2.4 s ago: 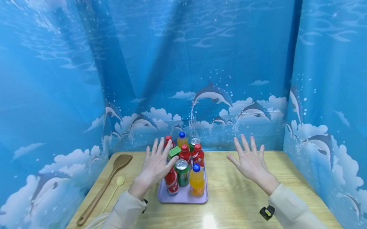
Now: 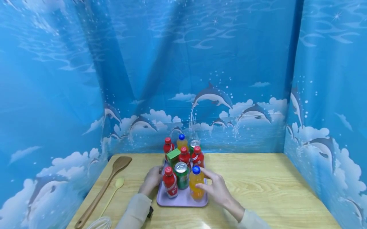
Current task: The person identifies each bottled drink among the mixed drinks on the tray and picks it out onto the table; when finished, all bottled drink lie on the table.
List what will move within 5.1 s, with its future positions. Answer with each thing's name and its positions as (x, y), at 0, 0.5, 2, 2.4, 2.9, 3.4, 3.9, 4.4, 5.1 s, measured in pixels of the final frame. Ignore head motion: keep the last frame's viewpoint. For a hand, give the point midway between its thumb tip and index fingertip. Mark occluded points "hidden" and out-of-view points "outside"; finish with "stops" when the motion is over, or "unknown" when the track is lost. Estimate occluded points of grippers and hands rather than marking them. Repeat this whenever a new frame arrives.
orange drink bottle with blue cap: (197, 184) (205, 173) (214, 148) (215, 146) stops
right hand: (196, 177) (205, 168) (217, 142) (218, 141) (219, 141) (221, 141) (218, 138) (203, 148) (197, 156)

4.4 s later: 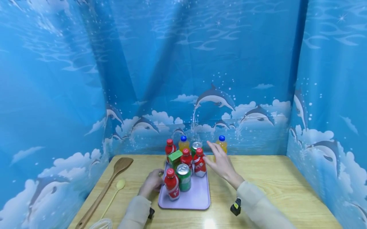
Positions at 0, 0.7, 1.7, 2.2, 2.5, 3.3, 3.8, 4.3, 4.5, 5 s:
red and white drink bottle: (200, 162) (200, 162) (200, 162) (201, 161) (204, 158) (220, 154) (231, 152) (236, 150) stops
right hand: (205, 149) (199, 158) (198, 158) (201, 156) (204, 154) (221, 148) (231, 146) (237, 144) stops

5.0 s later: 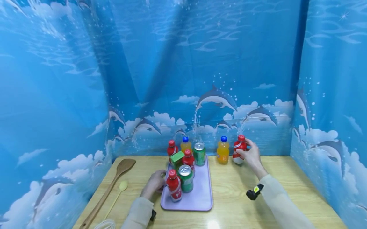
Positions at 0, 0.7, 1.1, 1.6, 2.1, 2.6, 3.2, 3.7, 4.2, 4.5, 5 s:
right hand: (241, 144) (241, 145) (242, 145) (243, 142) (233, 137) (211, 143) (192, 155) (190, 159) (189, 159) (191, 158) (196, 155)

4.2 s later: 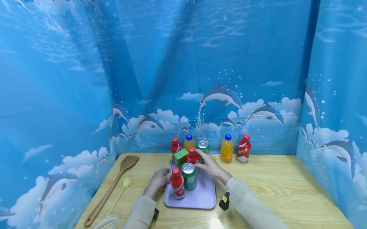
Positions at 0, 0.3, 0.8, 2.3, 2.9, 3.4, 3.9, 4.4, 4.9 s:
red and white drink bottle: (193, 158) (194, 158) (198, 156) (217, 157) (234, 154) (250, 151) (258, 149) (261, 148) (262, 149)
right hand: (193, 157) (195, 156) (199, 154) (220, 151) (238, 148) (253, 144) (260, 143) (263, 142) (263, 143)

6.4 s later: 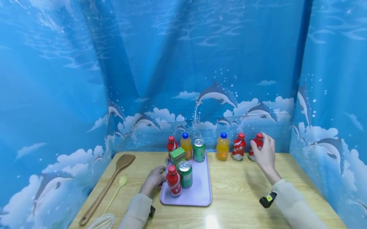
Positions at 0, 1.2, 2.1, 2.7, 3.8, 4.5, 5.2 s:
red and white drink bottle: (174, 181) (174, 181) (172, 181) (172, 178) (204, 153) (219, 151) (222, 156)
right hand: (257, 137) (172, 175) (170, 179) (169, 174) (205, 146) (221, 143) (222, 150)

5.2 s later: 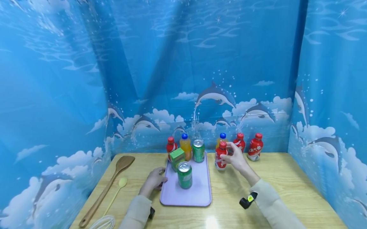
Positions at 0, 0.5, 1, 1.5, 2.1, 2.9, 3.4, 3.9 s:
orange drink bottle with blue cap: (186, 146) (186, 146) (186, 146) (186, 146) (186, 146) (185, 146) (184, 144) (183, 138)
right hand: (221, 150) (223, 151) (224, 149) (202, 140) (188, 141) (185, 142) (184, 139) (183, 133)

